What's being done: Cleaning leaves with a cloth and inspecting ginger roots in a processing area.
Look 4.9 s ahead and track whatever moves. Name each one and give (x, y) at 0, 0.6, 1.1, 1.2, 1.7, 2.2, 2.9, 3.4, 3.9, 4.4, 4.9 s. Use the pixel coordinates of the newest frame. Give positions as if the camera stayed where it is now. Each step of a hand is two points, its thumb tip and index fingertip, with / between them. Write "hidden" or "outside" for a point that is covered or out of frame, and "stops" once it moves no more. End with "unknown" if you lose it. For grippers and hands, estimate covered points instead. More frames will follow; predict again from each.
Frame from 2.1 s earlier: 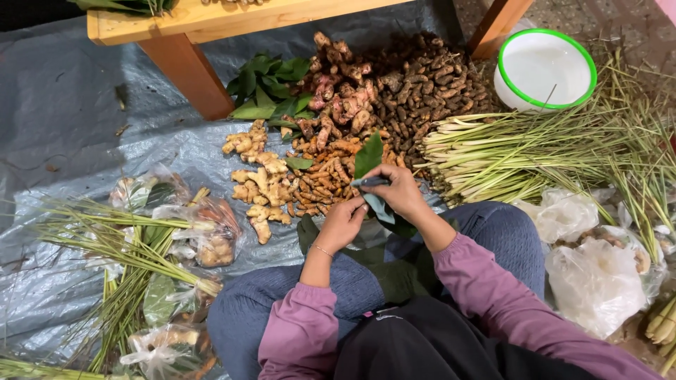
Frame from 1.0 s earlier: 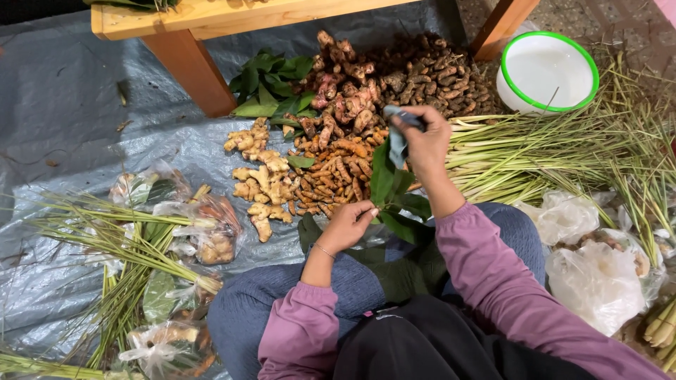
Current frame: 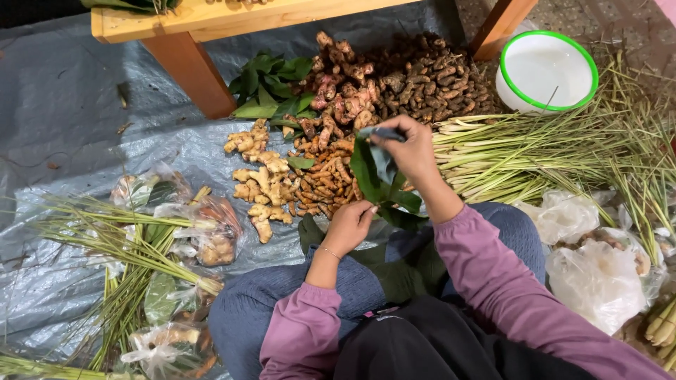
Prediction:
sprig of broad green leaves: (384, 188) (332, 165) (346, 155) (348, 152) (344, 157) (337, 156) (335, 136) outside outside outside hidden
small blue-gray cloth: (381, 147) (367, 186) (400, 166) (384, 190) (378, 174) (394, 203) (361, 184) (275, 59) (337, 93) (374, 144) (395, 167)
left hand: (371, 210)/(374, 216) (351, 193)/(359, 190) (350, 188)/(361, 191) (351, 193)/(355, 190) (362, 204)/(361, 189) (357, 195)/(350, 174) (347, 182)/(339, 161) (248, 36)/(229, 11) outside outside (300, 135)/(305, 129)
right hand: (368, 140)/(376, 127) (363, 181)/(362, 174) (392, 156)/(401, 153) (372, 180)/(381, 172) (371, 160)/(380, 159) (390, 189)/(390, 176) (352, 179)/(351, 163) (265, 48)/(263, 22) (325, 85)/(320, 62) (373, 134)/(368, 122) (392, 165)/(393, 143)

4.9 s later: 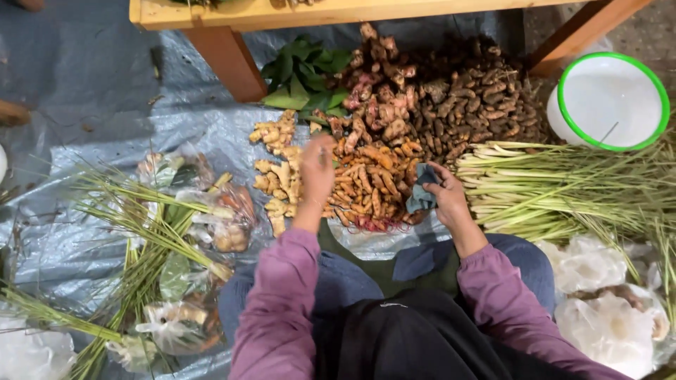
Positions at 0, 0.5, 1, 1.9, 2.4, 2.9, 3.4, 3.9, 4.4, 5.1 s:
small blue-gray cloth: (423, 188) (424, 196) (428, 195) (368, 195) (387, 194) (383, 183) (377, 197) (386, 181) (357, 227) (349, 227)
pale knobby ginger root: (292, 155) (292, 155) (291, 160) (363, 223) (379, 217) (377, 218) (371, 227) (370, 216) (354, 207) (350, 199)
left hand: (329, 144)/(335, 138) (345, 186)/(341, 177) (300, 165)/(277, 155) (368, 226)/(352, 205) (383, 227)/(375, 202) (381, 226)/(373, 202) (375, 221)/(367, 199) (378, 220)/(374, 199) (340, 205)/(350, 193) (340, 204)/(344, 189)
right hand: (420, 185)/(426, 162) (425, 188)/(425, 175) (426, 189)/(428, 170) (354, 195)/(360, 188) (374, 172)/(380, 169) (375, 172)/(383, 179) (367, 193)/(362, 181) (381, 171)/(380, 160) (362, 232)/(348, 224) (359, 223)/(346, 209)

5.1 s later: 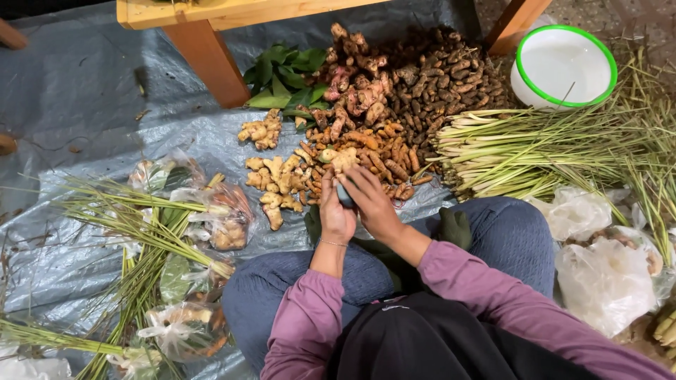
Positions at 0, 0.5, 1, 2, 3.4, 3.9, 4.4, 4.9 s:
small blue-gray cloth: (344, 194) (369, 160) (356, 192) (356, 206) (346, 186) (359, 175) (355, 210) (346, 195)
pale knobby ginger root: (342, 167) (352, 170) (345, 169) (351, 173) (346, 167) (339, 166) (340, 179) (340, 201)
left hand: (333, 182)/(335, 167) (342, 178)/(340, 158) (334, 182)/(332, 165) (335, 183)/(335, 167) (345, 184)/(336, 168) (345, 180)/(338, 164) (328, 182)/(324, 166) (324, 184)/(338, 183)
right hand: (353, 190)/(340, 177) (374, 162)/(369, 138) (361, 197)/(350, 192) (367, 211)/(355, 209) (359, 195)/(344, 187) (372, 177)/(359, 170) (374, 218)/(361, 212) (358, 200)/(344, 191)

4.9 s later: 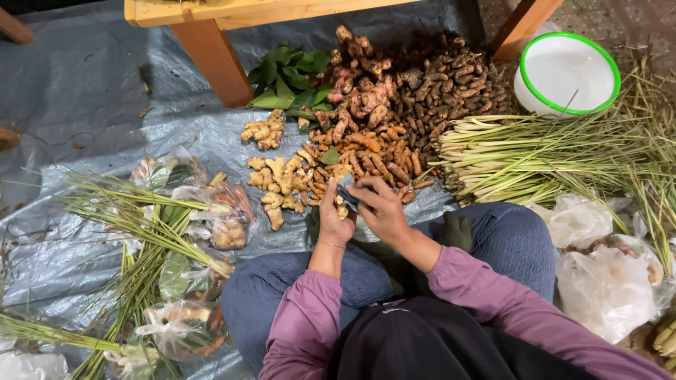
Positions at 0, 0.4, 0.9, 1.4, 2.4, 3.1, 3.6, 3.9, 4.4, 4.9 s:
small blue-gray cloth: (349, 193) (360, 215) (350, 196) (362, 201) (362, 178) (355, 217) (347, 212) (366, 213) (351, 177) (363, 166)
pale knobby ginger root: (342, 199) (343, 183) (349, 184) (342, 184) (352, 200) (349, 182) (340, 180) (346, 184) (354, 202) (359, 197)
left hand: (327, 182)/(341, 182) (316, 175)/(350, 172) (327, 186)/(343, 179) (322, 182)/(343, 173) (335, 182)/(351, 174) (324, 183)/(343, 171) (310, 185)/(324, 165) (332, 185)/(335, 170) (338, 185)/(354, 175) (348, 187)/(357, 180)
right hand: (360, 198)/(347, 189) (372, 214)/(361, 206) (363, 202)/(345, 196) (375, 201)/(365, 191) (374, 183)/(363, 169) (368, 221)/(354, 214) (354, 224)/(341, 212) (376, 212)/(364, 203) (350, 173)/(351, 167) (366, 155)/(362, 159)

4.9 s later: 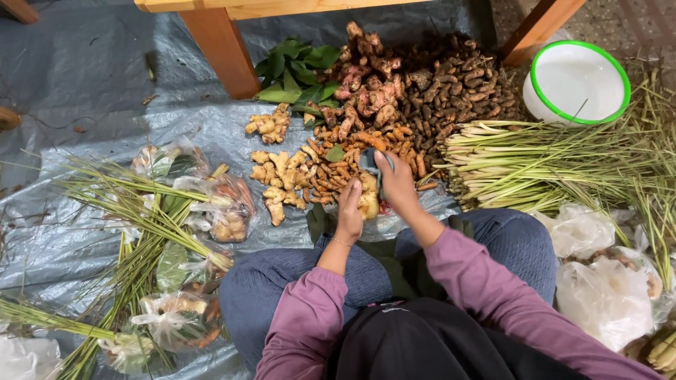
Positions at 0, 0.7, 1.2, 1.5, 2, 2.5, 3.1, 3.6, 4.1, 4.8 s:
small blue-gray cloth: (372, 164) (376, 177) (368, 180) (378, 179) (370, 189) (373, 168) (393, 162) (400, 158) (379, 178) (371, 178)
pale knobby ginger root: (367, 195) (358, 191) (356, 188) (357, 183) (364, 187) (364, 193) (365, 189) (382, 192) (371, 192) (367, 182)
left hand: (356, 184)/(365, 178) (348, 177)/(357, 166) (355, 181)/(345, 167) (364, 180)/(352, 167) (344, 183)/(356, 175) (350, 180)/(361, 171) (350, 179)/(361, 170) (388, 199)/(373, 169) (391, 199)/(359, 162) (382, 200)/(365, 165)
right hand: (376, 153)/(371, 158) (375, 184)/(378, 163) (376, 185)/(373, 176) (379, 185)/(388, 179) (357, 182)/(374, 182) (375, 153)/(380, 149) (391, 142)/(386, 156) (384, 158)/(395, 158) (366, 187)/(372, 175) (367, 185)/(357, 178)

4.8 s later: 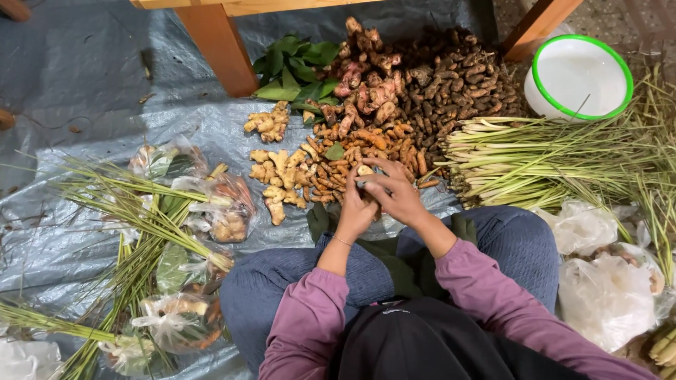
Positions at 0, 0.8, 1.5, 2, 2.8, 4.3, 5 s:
small blue-gray cloth: (370, 177) (382, 178) (367, 185) (372, 207) (363, 205) (369, 190) (362, 167)
pale knobby ginger root: (365, 180) (370, 192) (361, 177) (362, 181) (351, 177) (352, 178) (352, 183)
left hand: (381, 200)/(364, 164) (384, 196)/(362, 166) (350, 176)/(346, 159) (347, 177)/(341, 160) (335, 177)/(323, 163) (341, 176)/(335, 159) (344, 176)/(338, 160)
right hand: (366, 184)/(356, 178) (366, 180)/(374, 174) (369, 183)/(361, 179) (380, 212)/(368, 210) (371, 210)/(361, 207) (379, 196)/(367, 186) (368, 170)/(355, 164)

